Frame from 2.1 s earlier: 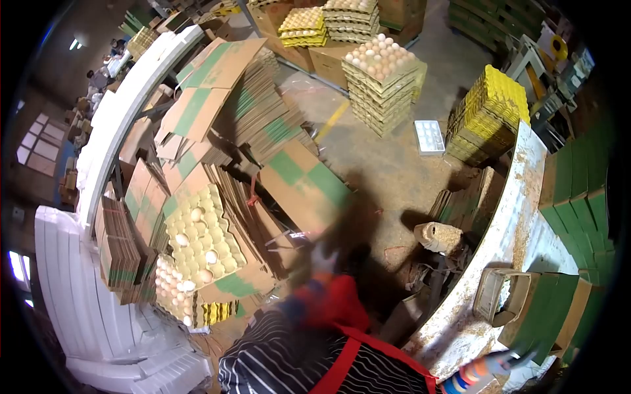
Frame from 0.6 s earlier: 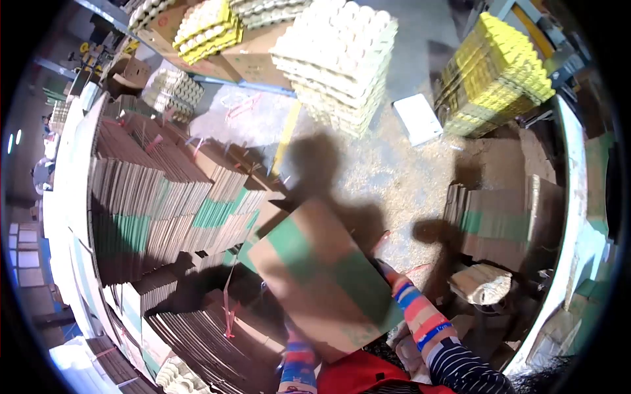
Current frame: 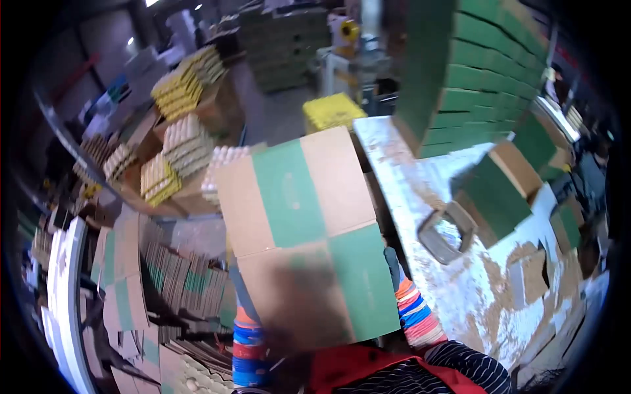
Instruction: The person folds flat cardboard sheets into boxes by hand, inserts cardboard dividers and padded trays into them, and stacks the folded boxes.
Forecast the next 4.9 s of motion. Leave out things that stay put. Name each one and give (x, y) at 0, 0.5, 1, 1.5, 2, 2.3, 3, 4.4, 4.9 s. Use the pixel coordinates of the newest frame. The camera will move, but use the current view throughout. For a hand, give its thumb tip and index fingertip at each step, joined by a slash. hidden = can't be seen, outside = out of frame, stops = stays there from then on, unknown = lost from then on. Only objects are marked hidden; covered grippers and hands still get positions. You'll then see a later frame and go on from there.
stack of flat green-and-brown cartons: (306, 241) (511, 285) (491, 354) (487, 326) (494, 349) (492, 349) (534, 377) stops
green-and-brown cardboard box: hidden hidden hidden hidden hidden hidden (549, 332) (536, 323) (519, 325)
left hand: (232, 270)/(259, 251) (461, 272)/(483, 273) (446, 337)/(454, 343) (446, 366)/(450, 356) (477, 366)/(485, 348) (459, 375)/(485, 350) (563, 292)/(561, 287) (540, 295)/(536, 286) (533, 278)/(549, 259)
right hand: (387, 254)/(370, 242) (514, 323)/(513, 309) (507, 376)/(503, 368) (518, 312)/(525, 306) (480, 356)/(501, 332) (465, 388)/(486, 361) unknown

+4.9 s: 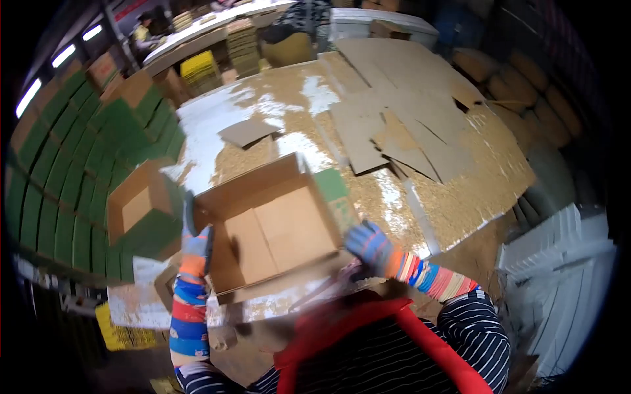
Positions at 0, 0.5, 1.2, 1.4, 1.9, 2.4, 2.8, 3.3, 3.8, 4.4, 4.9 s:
green-and-brown cardboard box: (268, 227) (264, 228) (266, 226) (264, 232) (274, 237) (296, 261) (273, 225) (273, 225) (279, 223) (272, 232) (274, 226)
white foam tray filled with husks: hidden (449, 217) (437, 227) (428, 243) (318, 149) (280, 211) (262, 235) (279, 232) stops
left hand: (204, 230)/(189, 199) (200, 227)/(192, 197) (201, 228)/(193, 196) (204, 229)/(194, 196) (214, 223)/(201, 191) (199, 212)/(197, 199) (178, 267)/(175, 262) (173, 276)/(166, 280) (228, 231)/(206, 197) (208, 256)/(208, 241) (213, 252)/(204, 233)
right hand: (356, 265)/(347, 244) (462, 257)/(456, 256) (445, 252)/(448, 246) (446, 263)/(442, 256) (404, 162)/(374, 158) (338, 226)/(317, 186) (291, 223)/(293, 208) (352, 146)/(351, 132) (360, 154)/(366, 138) (379, 147)/(375, 139) (400, 107)/(399, 103)

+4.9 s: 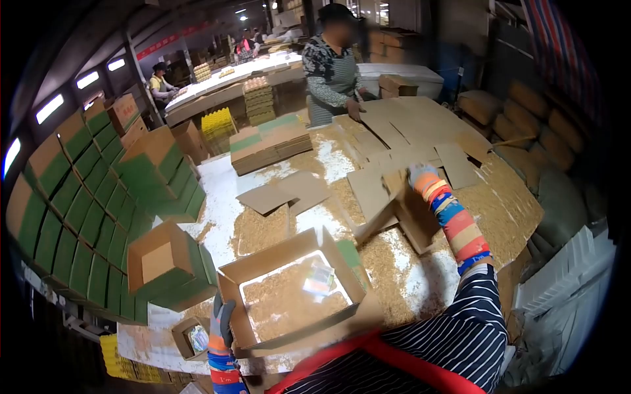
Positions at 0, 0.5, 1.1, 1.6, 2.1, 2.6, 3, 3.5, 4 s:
green-and-brown cardboard box: (291, 293) (289, 295) (289, 295) (295, 292) (262, 248) (149, 249) stops
green-and-brown cardboard box: hidden hidden hidden hidden hidden hidden hidden (292, 318) (250, 272)
brown cardboard divider sheet: (399, 217) (315, 195) (300, 297) (293, 298) (241, 259) (143, 246) stops
left hand: (233, 313)/(226, 296) (298, 217)/(281, 187) (189, 275)/(179, 261) (240, 312)/(241, 300) (199, 284)/(199, 269) (141, 293)/(146, 285) (179, 300)/(168, 286) (239, 359)/(248, 329) (184, 266)/(180, 245)
right hand: (409, 177)/(408, 172) (328, 177)/(307, 150) (340, 304)/(328, 305) (352, 262)/(340, 258) (301, 240)/(292, 236) (182, 229)/(183, 229) (254, 299)/(251, 271) (324, 323)/(311, 309) (315, 310)/(310, 299)

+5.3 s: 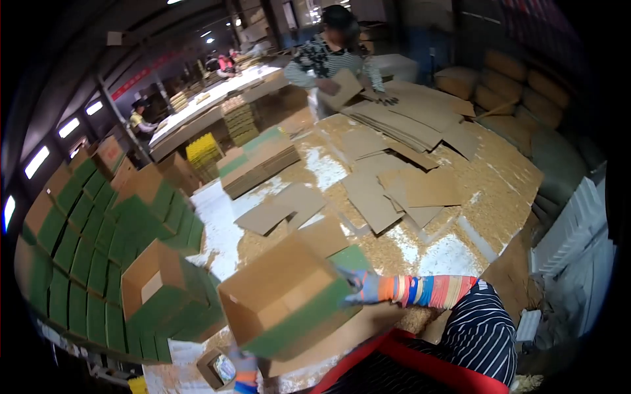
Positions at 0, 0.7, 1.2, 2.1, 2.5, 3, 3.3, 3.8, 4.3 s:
green-and-brown cardboard box: (286, 298) (293, 306) (289, 305) (293, 311) (300, 298) (326, 340) (299, 304) (302, 296) (302, 296)
white foam tray filled with husks: hidden hidden (353, 212) (337, 217) (273, 190) (303, 302) stops
brown cardboard divider sheet: (323, 236) (323, 236) (323, 236) (323, 236) (323, 236) (323, 236) (323, 236) (323, 236) (296, 249)
bunch of loose cardboard divider sheets: (374, 200) (364, 188) (387, 171) (381, 182) stops
left hand: (244, 340)/(235, 331) (242, 327)/(235, 318) (244, 326)/(234, 315) (247, 333)/(237, 316) (250, 307)/(231, 290) (237, 305)/(232, 295) (241, 298)/(234, 290) (229, 369)/(220, 367) (207, 364)/(200, 361)
right hand: (343, 300)/(332, 264) (330, 211)/(330, 196) (353, 191)/(359, 180) (343, 201)/(346, 191) (289, 161)/(281, 168) (288, 279)/(277, 269) (292, 287)/(278, 277) (288, 242)/(283, 228) (302, 243)/(308, 235)

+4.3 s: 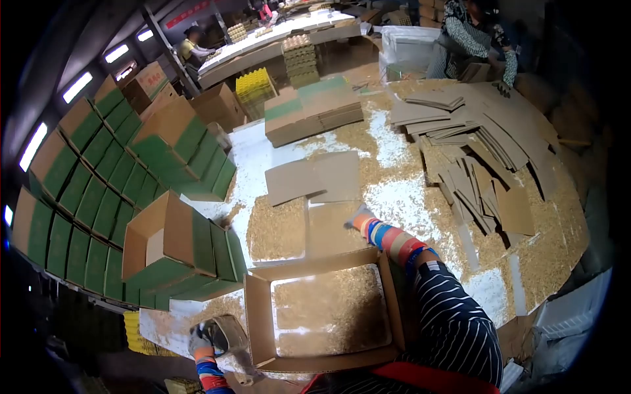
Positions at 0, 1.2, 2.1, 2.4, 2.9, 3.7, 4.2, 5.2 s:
green-and-brown cardboard box: (323, 310) (322, 321) (156, 182) (132, 237) (140, 232) stops
green-and-brown cardboard box: hidden hidden hidden hidden hidden hidden (331, 329) (284, 349)
white foam tray filled with husks: (276, 230) (276, 230) (276, 230) (276, 230) (280, 228) (412, 222) (417, 230) (417, 230)
brown cardboard divider sheet: (333, 229) (320, 326) (116, 185) (120, 241) (127, 237) (127, 237) hidden hidden
left hand: (201, 331)/(195, 325) (255, 330)/(264, 314) (140, 286)/(129, 280) (148, 286)/(143, 281) (148, 294)/(141, 289) (187, 303)/(159, 303) (305, 385)/(310, 359) (243, 339)/(236, 317)
right hand: (342, 223)/(352, 214) (420, 259)/(408, 252) (217, 181)/(211, 183) (170, 219)/(176, 208) (248, 239)/(242, 222) (425, 213)/(448, 205) (346, 380)/(334, 361) outside

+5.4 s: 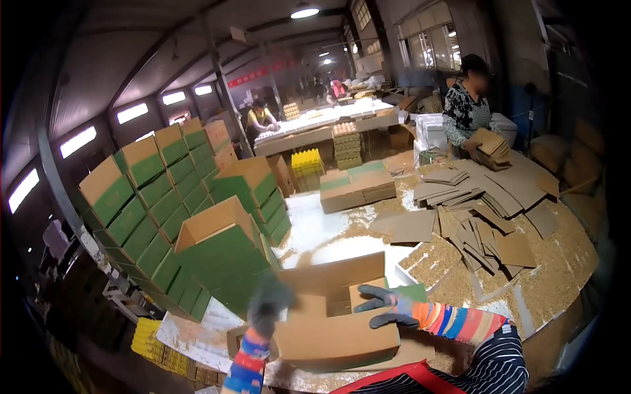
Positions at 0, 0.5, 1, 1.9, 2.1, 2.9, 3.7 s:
green-and-brown cardboard box: (333, 313) (335, 322) (340, 312) (349, 307) (365, 309) (368, 313) (372, 307)
white foam tray filled with husks: (429, 264) (429, 264) (429, 264) (421, 223) (404, 206) (366, 313) (373, 311)
left hand: (302, 312)/(301, 295) (294, 307)/(299, 309) (285, 314)/(281, 300) (307, 296)/(301, 279) (323, 290)/(320, 270) (323, 281)/(320, 272) (263, 330)/(261, 325)
right hand: (370, 329)/(357, 301) (375, 317)/(368, 289) (401, 326)/(402, 293) (435, 216)/(439, 214) (426, 194)/(420, 192) (366, 296)/(365, 282) (399, 322)/(399, 317)

